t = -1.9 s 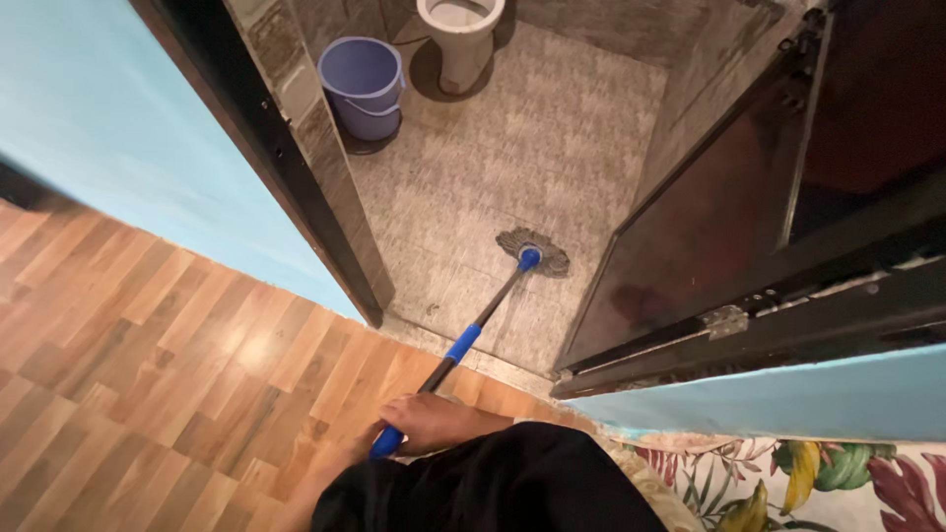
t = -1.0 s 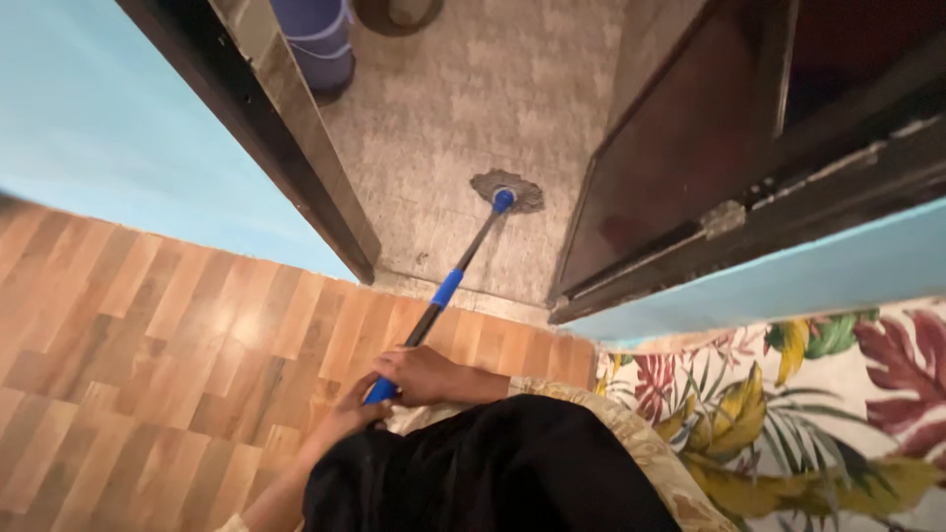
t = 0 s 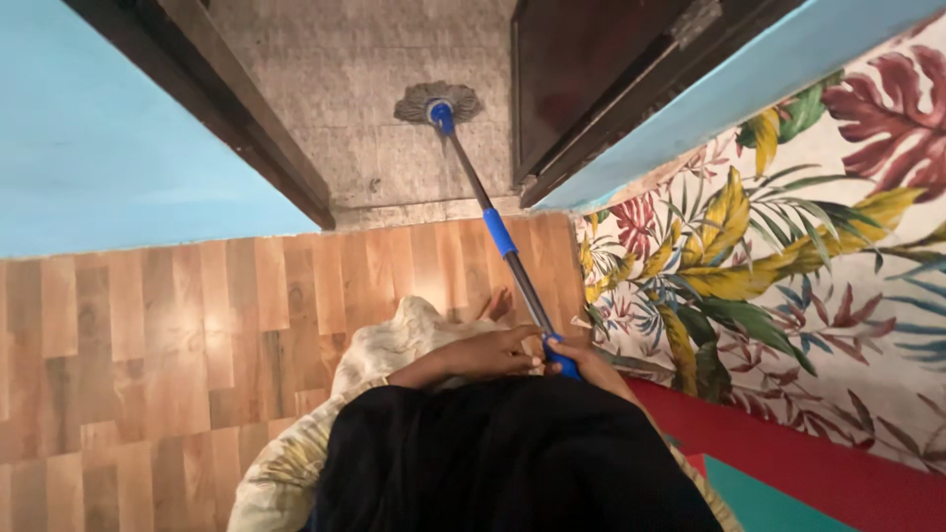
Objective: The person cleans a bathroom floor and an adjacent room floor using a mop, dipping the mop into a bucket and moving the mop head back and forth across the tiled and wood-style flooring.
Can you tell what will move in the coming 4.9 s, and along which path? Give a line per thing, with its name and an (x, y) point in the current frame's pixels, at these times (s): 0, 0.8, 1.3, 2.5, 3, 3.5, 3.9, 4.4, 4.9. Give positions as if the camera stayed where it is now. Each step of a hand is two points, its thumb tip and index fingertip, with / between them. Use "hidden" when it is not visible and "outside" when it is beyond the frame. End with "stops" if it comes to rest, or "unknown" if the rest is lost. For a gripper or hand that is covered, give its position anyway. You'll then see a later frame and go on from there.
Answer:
blue-handled string mop: (498, 231) (501, 238) (509, 257) (554, 340) (583, 375) (564, 360) (564, 392) (555, 365) (525, 363)
left hand: (535, 362)/(542, 341) (541, 370)/(558, 339) (537, 399)/(552, 355) (603, 489)/(608, 444) outside/(663, 500) (623, 509)/(623, 475) outside/(640, 520) (618, 528)/(625, 492) outside/(593, 504)
right hand: (544, 335)/(537, 343) (538, 349)/(528, 350) (528, 350)/(518, 344) (588, 432)/(586, 440) (643, 477)/(645, 492) (606, 448)/(605, 454) (621, 486)/(620, 498) (608, 466)/(607, 470) (577, 470)/(574, 475)

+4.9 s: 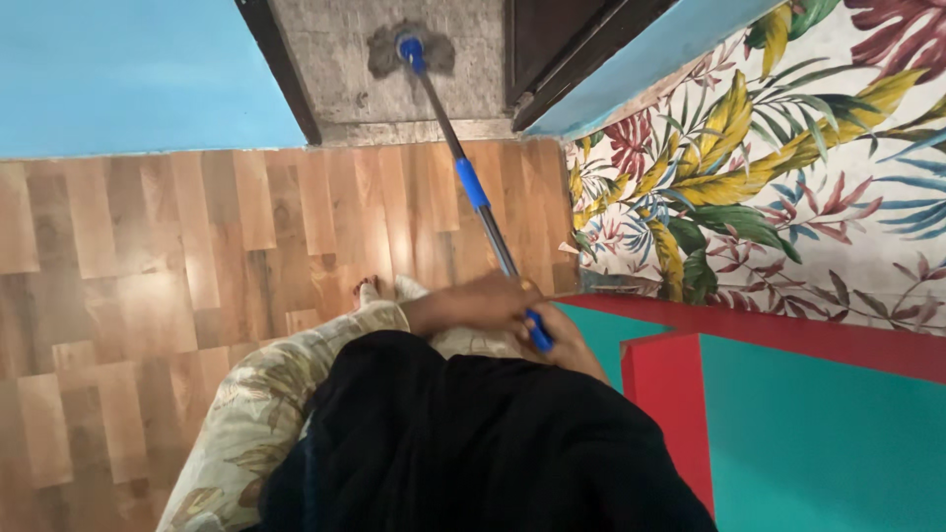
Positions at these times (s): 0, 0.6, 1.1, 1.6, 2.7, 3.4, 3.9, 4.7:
blue-handled string mop: (471, 185) (481, 203) (464, 165) (472, 220) (492, 176) (465, 146) (418, 86) outside
left hand: (527, 335)/(534, 307) (558, 368)/(562, 329) (514, 310)/(523, 278) (571, 386)/(571, 345) (563, 330)/(569, 290) (538, 282)/(537, 242) (471, 226)/(472, 189) (400, 99)/(395, 93)
right hand: (527, 298)/(523, 303) (554, 327)/(555, 340) (506, 274)/(502, 284) (564, 346)/(564, 354) (551, 294)/(549, 304) (532, 247)/(525, 256) (455, 189)/(446, 188) (395, 141)/(385, 133)

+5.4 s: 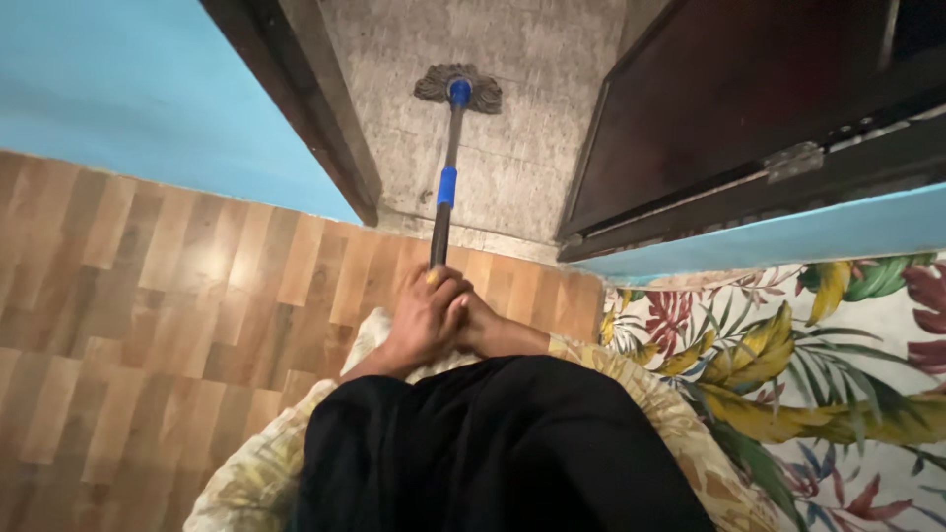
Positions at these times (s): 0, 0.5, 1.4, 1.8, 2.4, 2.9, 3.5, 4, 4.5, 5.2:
blue-handled string mop: (446, 186) (470, 168) (466, 161) (459, 155) (457, 107) (456, 118) (477, 122) (501, 46) (488, 105) (498, 76)
left hand: (465, 297)/(468, 287) (500, 260)/(493, 255) (498, 258)/(495, 251) (484, 262)/(482, 250) (486, 226)/(480, 218) (479, 236)/(480, 220) (522, 275)/(532, 235) (535, 172)/(524, 141) (469, 233)/(457, 214) (496, 203)/(473, 176)
right hand: (443, 301)/(439, 302) (473, 272)/(468, 274) (470, 268)/(463, 271) (463, 272)/(454, 275) (469, 238)/(460, 241) (466, 236)/(456, 238) (489, 247)/(477, 250) (504, 131)/(496, 139) (461, 209)/(458, 223) (499, 191)/(482, 154)

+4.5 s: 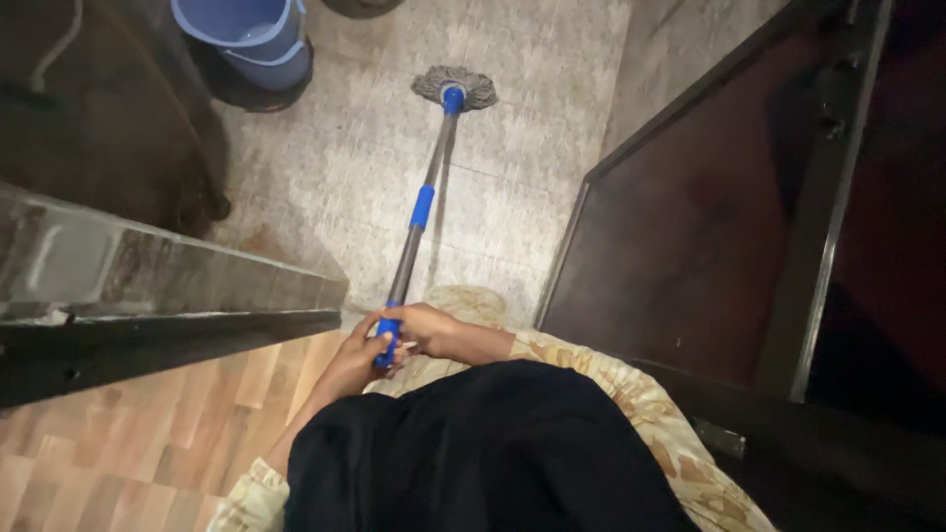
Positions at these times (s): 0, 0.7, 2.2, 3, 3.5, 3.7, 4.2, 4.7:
blue-handled string mop: (423, 208) (437, 179) (434, 242) (424, 269) (456, 205) (445, 228) (451, 228) (440, 245)
left hand: (387, 336)/(382, 311) (431, 297)/(412, 267) (386, 382)/(376, 326) (370, 420)/(358, 371) (423, 322)/(414, 287) (400, 360)/(392, 316) (411, 360)/(401, 319) (394, 400)/(381, 347)
right hand: (387, 307)/(383, 320) (426, 292)/(411, 255) (387, 354)/(380, 348) (376, 388)/(374, 374) (438, 304)/(421, 279) (407, 333)/(400, 318) (420, 334)/(407, 325) (405, 361)/(393, 346)

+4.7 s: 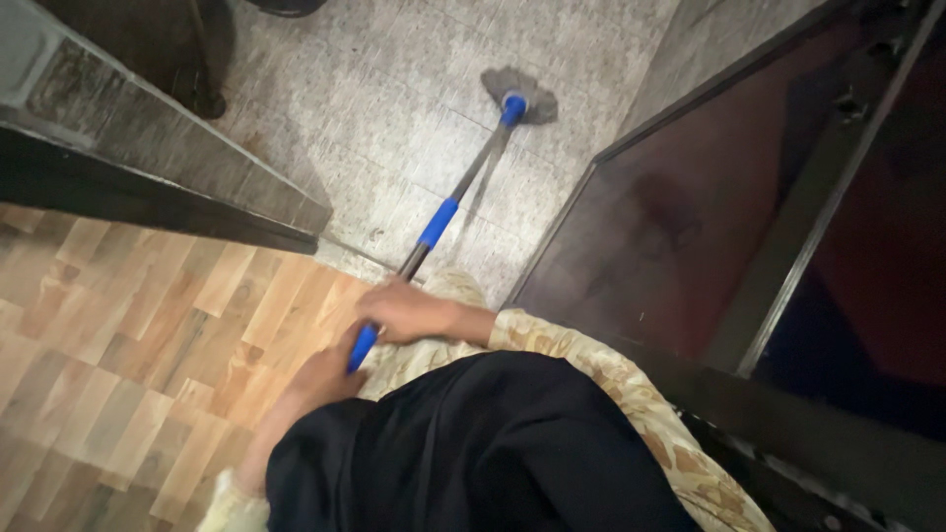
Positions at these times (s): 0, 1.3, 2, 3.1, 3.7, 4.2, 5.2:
blue-handled string mop: (438, 223) (440, 244) (445, 221) (428, 245) (487, 171) (504, 269) (526, 339)
left hand: (363, 374)/(358, 318) (350, 388)/(348, 336) (369, 347)/(370, 297) (339, 389)/(346, 327) (453, 268)/(439, 231) (474, 420)/(499, 387) (517, 481)/(524, 472)
right hand: (381, 337)/(371, 320) (367, 354)/(362, 336) (383, 320)/(379, 308) (364, 355)/(358, 340) (455, 249)/(448, 256) (505, 393)/(489, 402) (506, 464)/(495, 474)

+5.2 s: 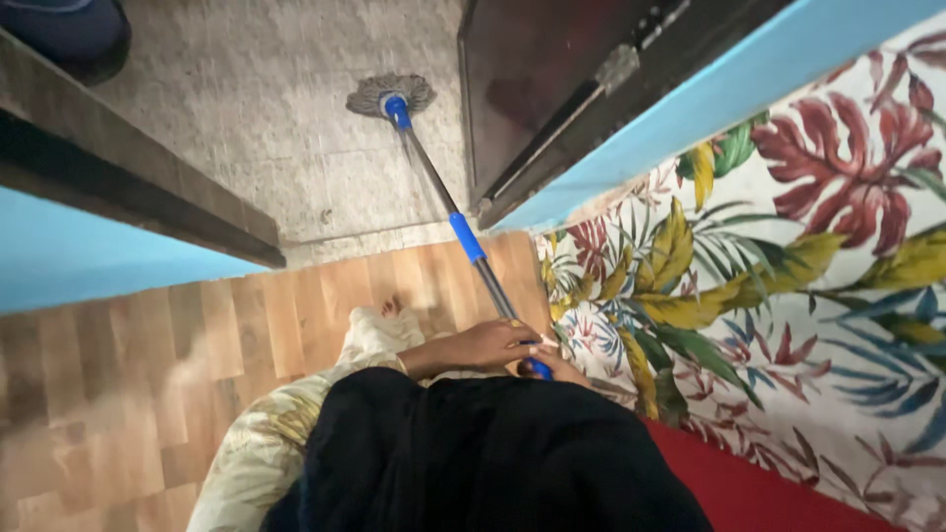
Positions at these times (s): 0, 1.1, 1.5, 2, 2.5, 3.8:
blue-handled string mop: (466, 236) (450, 271) (423, 228) (429, 251) (427, 260) (423, 263)
left hand: (531, 346)/(537, 337) (490, 380)/(491, 370) (469, 355)/(473, 313) (447, 375)/(460, 352) (465, 385)/(483, 360) (459, 379)/(472, 350)
right hand: (531, 345)/(528, 359) (509, 359)/(503, 371) (474, 309)/(466, 311) (483, 346)/(478, 364) (497, 353)/(494, 363) (480, 359)/(471, 361)

